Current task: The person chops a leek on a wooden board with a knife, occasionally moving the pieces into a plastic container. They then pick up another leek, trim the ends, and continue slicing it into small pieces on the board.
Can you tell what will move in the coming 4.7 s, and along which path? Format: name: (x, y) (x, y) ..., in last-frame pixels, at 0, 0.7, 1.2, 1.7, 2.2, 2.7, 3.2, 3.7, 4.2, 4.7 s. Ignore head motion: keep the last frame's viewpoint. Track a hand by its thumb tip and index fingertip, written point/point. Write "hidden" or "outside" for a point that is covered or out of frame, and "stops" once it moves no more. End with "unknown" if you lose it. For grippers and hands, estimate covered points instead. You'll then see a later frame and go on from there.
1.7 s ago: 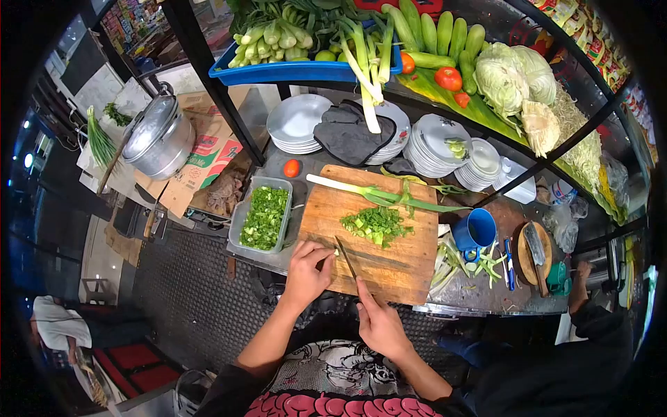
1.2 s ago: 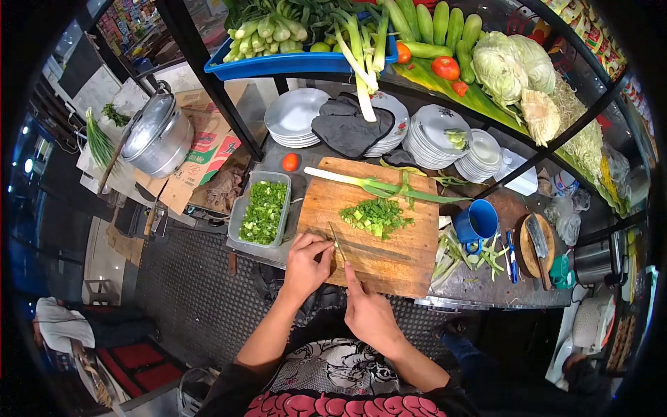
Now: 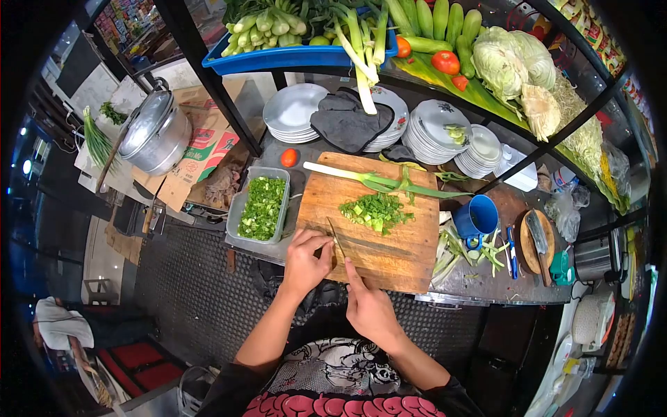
small kitchen knife: (339, 245) (354, 275) (337, 247) (351, 275) (336, 244) (333, 239) (346, 260) (335, 242) (334, 241) (351, 272)
right hand: (351, 293)/(350, 259) (363, 323)/(363, 288) (350, 296)/(349, 261) (363, 324)/(362, 289) (347, 293)/(347, 257) (345, 292)/(344, 257) (354, 310)/(356, 275) (344, 293)/(345, 258) (342, 291)/(345, 256) (359, 318)/(360, 288)

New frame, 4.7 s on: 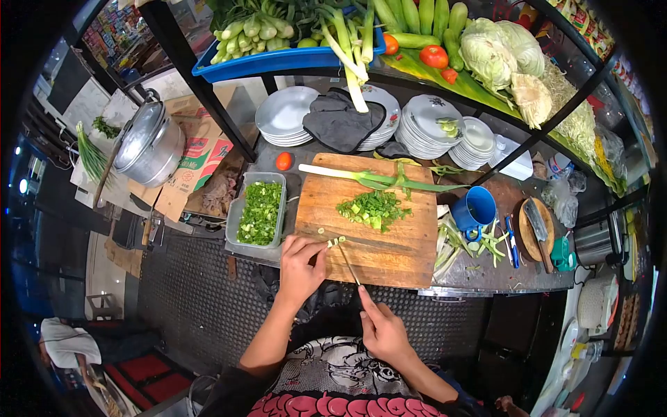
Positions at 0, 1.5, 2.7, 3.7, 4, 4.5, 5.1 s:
small kitchen knife: (352, 271) (352, 270) (359, 277) (355, 271) (338, 247) (337, 241) (353, 277)
right hand: (364, 316)/(362, 286) (364, 318)/(362, 286) (368, 324)/(367, 291) (363, 316)/(363, 284) (351, 296)/(349, 261) (345, 290)/(346, 254) (363, 321)/(362, 290)

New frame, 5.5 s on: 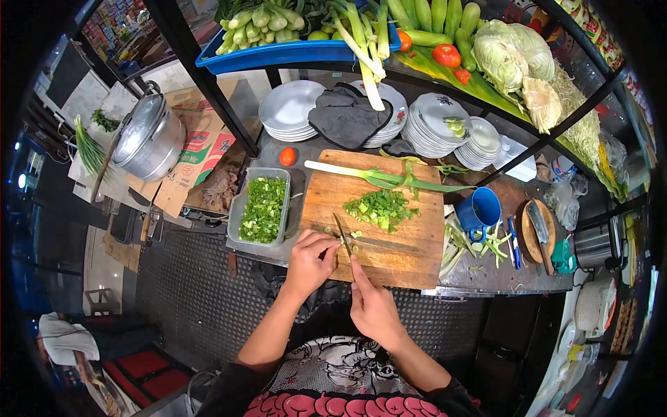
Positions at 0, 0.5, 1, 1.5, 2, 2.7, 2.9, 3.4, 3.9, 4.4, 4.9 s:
small kitchen knife: (346, 242) (342, 237) (356, 274) (368, 264) (346, 257) (379, 267) (357, 264) (359, 263) (373, 252) (400, 268) (366, 248)
short white leek piece: (337, 242) (336, 242) (335, 242) (332, 245) (334, 245) (321, 246) (313, 243) (318, 241) (333, 237) (338, 236) (339, 235)
left hand: (335, 246)/(337, 242) (335, 246)/(337, 242) (332, 250)/(335, 245) (331, 250)/(332, 246) (332, 249)/(333, 245) (317, 251)/(317, 246) (309, 248)/(309, 243) (315, 247)/(316, 242) (331, 242)/(332, 239) (335, 242)/(335, 238) (336, 239)/(336, 234)
right hand: (353, 292)/(356, 254) (350, 289)/(351, 252) (369, 321)/(368, 290) (378, 309)/(378, 277) (359, 306)/(358, 270) (387, 312)/(387, 282) (373, 305)/(370, 274) (380, 302)/(377, 272) (390, 292)/(386, 265) (424, 299)/(417, 278) (382, 291)/(378, 260)

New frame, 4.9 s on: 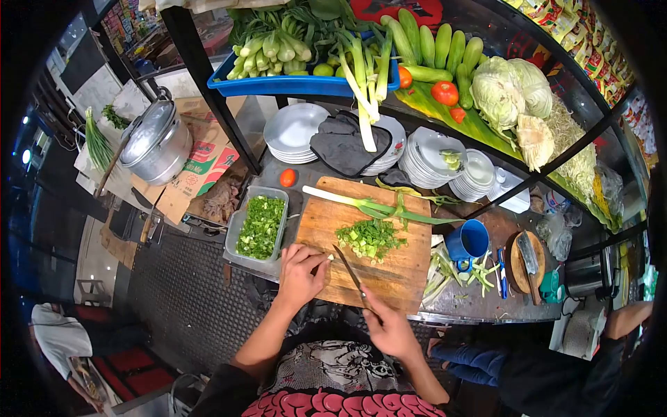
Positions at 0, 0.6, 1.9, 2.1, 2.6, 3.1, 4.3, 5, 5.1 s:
small kitchen knife: (352, 273) (338, 267) (348, 279) (340, 270) (336, 269) (352, 292) (332, 267) (338, 279) (336, 277)
right hand: (365, 313)/(362, 285) (352, 311)/(349, 279) (357, 320)/(357, 290) (349, 312)/(350, 281) (347, 312)/(345, 281) (360, 335)/(360, 306) (339, 313)/(342, 278) (346, 322)/(346, 291) (345, 319)/(344, 289)

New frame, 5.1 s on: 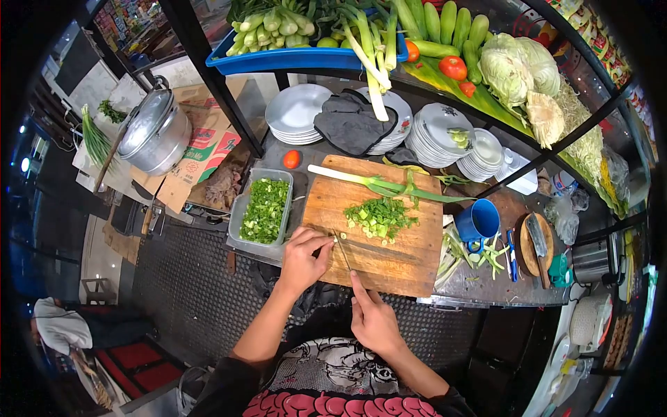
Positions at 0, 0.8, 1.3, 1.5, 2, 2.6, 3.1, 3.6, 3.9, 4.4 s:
small kitchen knife: (346, 259) (349, 263) (339, 251) (347, 267) (368, 273) (345, 267) (344, 266) (376, 274) (362, 264) (382, 269)
right hand: (356, 304)/(354, 271) (359, 309)/(359, 277) (348, 298)/(350, 264) (356, 312)/(357, 279) (373, 315)/(375, 285) (358, 310)/(356, 279) (353, 310)/(352, 278) (385, 318)/(384, 291) (371, 305)/(371, 274) (390, 312)/(391, 284)

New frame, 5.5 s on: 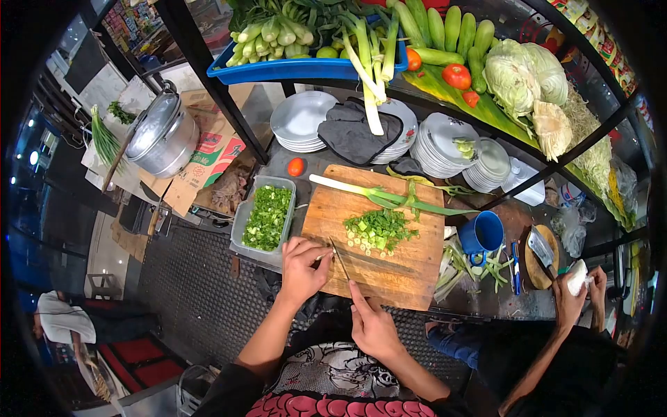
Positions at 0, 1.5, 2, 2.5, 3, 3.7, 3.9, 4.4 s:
small kitchen knife: (343, 267) (341, 266) (339, 263) (344, 273) (341, 267) (340, 267) (340, 267) (353, 293)
right hand: (355, 312)/(352, 281) (351, 314)/(350, 281) (350, 310)/(349, 277) (356, 319)/(355, 290) (351, 312)/(350, 282) (350, 312)/(348, 283) (350, 313)/(348, 283) (366, 338)/(364, 311)

